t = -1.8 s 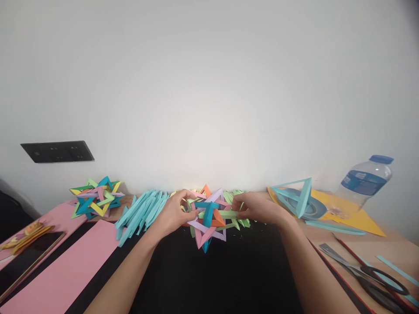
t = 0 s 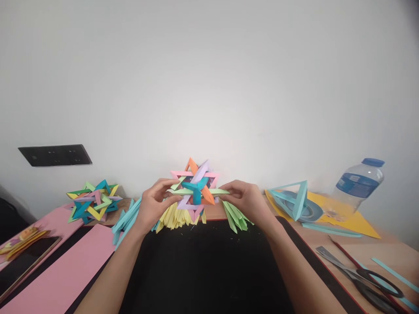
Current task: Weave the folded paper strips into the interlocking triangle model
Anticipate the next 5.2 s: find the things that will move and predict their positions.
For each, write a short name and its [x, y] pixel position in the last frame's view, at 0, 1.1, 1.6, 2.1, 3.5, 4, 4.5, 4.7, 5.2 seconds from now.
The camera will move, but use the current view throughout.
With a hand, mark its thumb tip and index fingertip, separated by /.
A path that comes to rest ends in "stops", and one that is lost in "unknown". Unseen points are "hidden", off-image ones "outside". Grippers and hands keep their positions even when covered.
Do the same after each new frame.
pastel interlocking triangle origami model: [196, 189] [189, 180] [198, 191] [202, 229] [204, 238] stops
left hand: [183, 194]/[181, 184] [177, 208]/[176, 209] [180, 192]/[177, 183] [197, 205]/[196, 204] [198, 214]/[205, 207] [199, 214]/[205, 207] [200, 215]/[206, 209] [200, 214]/[205, 208] [200, 213]/[203, 211]
right hand: [220, 196]/[219, 194] [238, 184]/[229, 179] [225, 189]/[219, 186] [226, 208]/[225, 212] [203, 213]/[203, 217] [204, 212]/[203, 215] [206, 213]/[203, 216] [206, 213]/[201, 211] [204, 213]/[198, 209]

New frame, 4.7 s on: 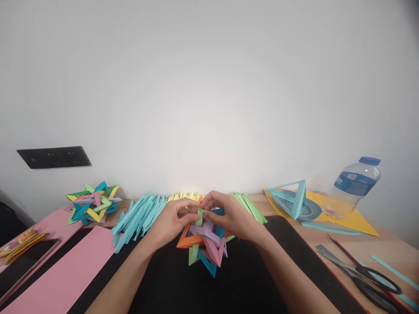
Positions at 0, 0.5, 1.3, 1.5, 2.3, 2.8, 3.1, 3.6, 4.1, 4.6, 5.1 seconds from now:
pastel interlocking triangle origami model: [204, 238] [204, 239] [204, 242] [204, 242] [206, 244] [205, 243] [204, 244] [204, 242] [205, 242] [211, 244] [207, 242]
left hand: [201, 214]/[205, 208] [200, 213]/[203, 211] [200, 215]/[201, 216] [200, 217]/[202, 214] [201, 218]/[203, 210] [206, 218]/[204, 210] [205, 219]/[204, 212] [199, 214]/[200, 212] [200, 219]/[203, 213] [201, 220]/[204, 204] [200, 216]/[201, 209]
right hand: [206, 213]/[201, 211] [204, 213]/[198, 209] [205, 211]/[191, 210] [206, 212]/[191, 211] [204, 208]/[194, 211] [204, 210]/[197, 213] [205, 209]/[195, 210] [202, 211]/[195, 212] [204, 214]/[199, 221] [207, 218]/[199, 222] [206, 212]/[202, 213]

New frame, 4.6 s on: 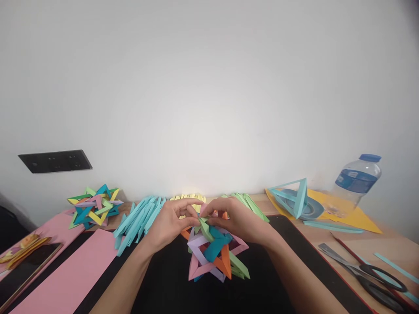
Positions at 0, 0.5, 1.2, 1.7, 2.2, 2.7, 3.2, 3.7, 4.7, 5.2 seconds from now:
left hand: [202, 220]/[205, 205] [202, 216]/[203, 210] [202, 220]/[206, 210] [205, 225]/[207, 217] stops
right hand: [209, 219]/[201, 223] [207, 213]/[204, 214] [208, 214]/[207, 220] stops

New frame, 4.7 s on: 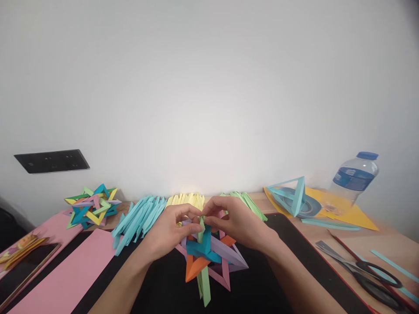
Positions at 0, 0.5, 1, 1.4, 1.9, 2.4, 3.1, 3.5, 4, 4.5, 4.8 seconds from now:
pastel interlocking triangle origami model: [209, 251] [210, 251] [211, 253] [212, 253] [212, 251] [212, 249] [211, 248] [203, 246] [201, 246] [202, 247] [201, 243]
left hand: [204, 227]/[207, 217] [205, 225]/[206, 218] [208, 226]/[206, 220] [209, 227]/[204, 221] [210, 225]/[209, 221] [211, 219]/[211, 218] [208, 219]/[204, 216] [199, 218]/[202, 215] [198, 217]/[201, 215] [199, 218]/[202, 214] [198, 213]/[197, 210]
right hand: [208, 220]/[204, 222] [209, 220]/[205, 222] [209, 220]/[205, 221] [211, 219]/[209, 221] [207, 218]/[212, 231] [211, 217]/[214, 229] [212, 216]/[209, 218] [207, 219]/[196, 216] [205, 216]/[198, 221] [208, 218]/[199, 217] [208, 215]/[199, 212]

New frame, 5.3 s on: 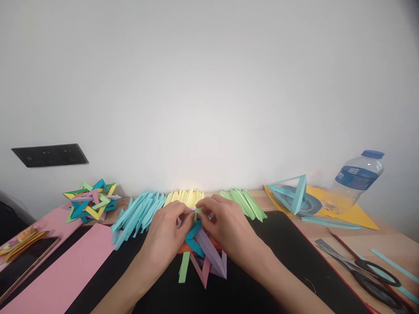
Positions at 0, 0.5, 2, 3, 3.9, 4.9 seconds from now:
right hand: [204, 213]/[196, 211] [204, 213]/[195, 209] [204, 213]/[197, 213] [203, 215]/[196, 210] [212, 218]/[200, 221] [210, 212]/[201, 218]

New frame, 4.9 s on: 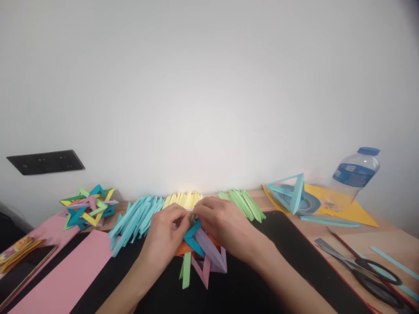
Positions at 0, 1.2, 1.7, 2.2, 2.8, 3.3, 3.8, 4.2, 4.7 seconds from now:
pastel interlocking triangle origami model: [200, 245] [201, 252] [204, 255] [206, 256] [207, 256] [205, 253] stops
left hand: [190, 213]/[193, 227] [194, 224]/[194, 222] [199, 231]/[195, 225] [200, 231]/[196, 229] [204, 228]/[200, 228] [205, 229]/[198, 228] [200, 223]/[203, 223] [197, 220]/[200, 220] [200, 223]/[200, 226]
right hand: [206, 216]/[197, 221] [202, 221]/[192, 220] [205, 225]/[197, 228] [206, 229]/[194, 232] [207, 229]/[195, 231] [204, 226]/[195, 230] [210, 226]/[201, 227] [207, 224]/[196, 232] [204, 223]/[196, 229]

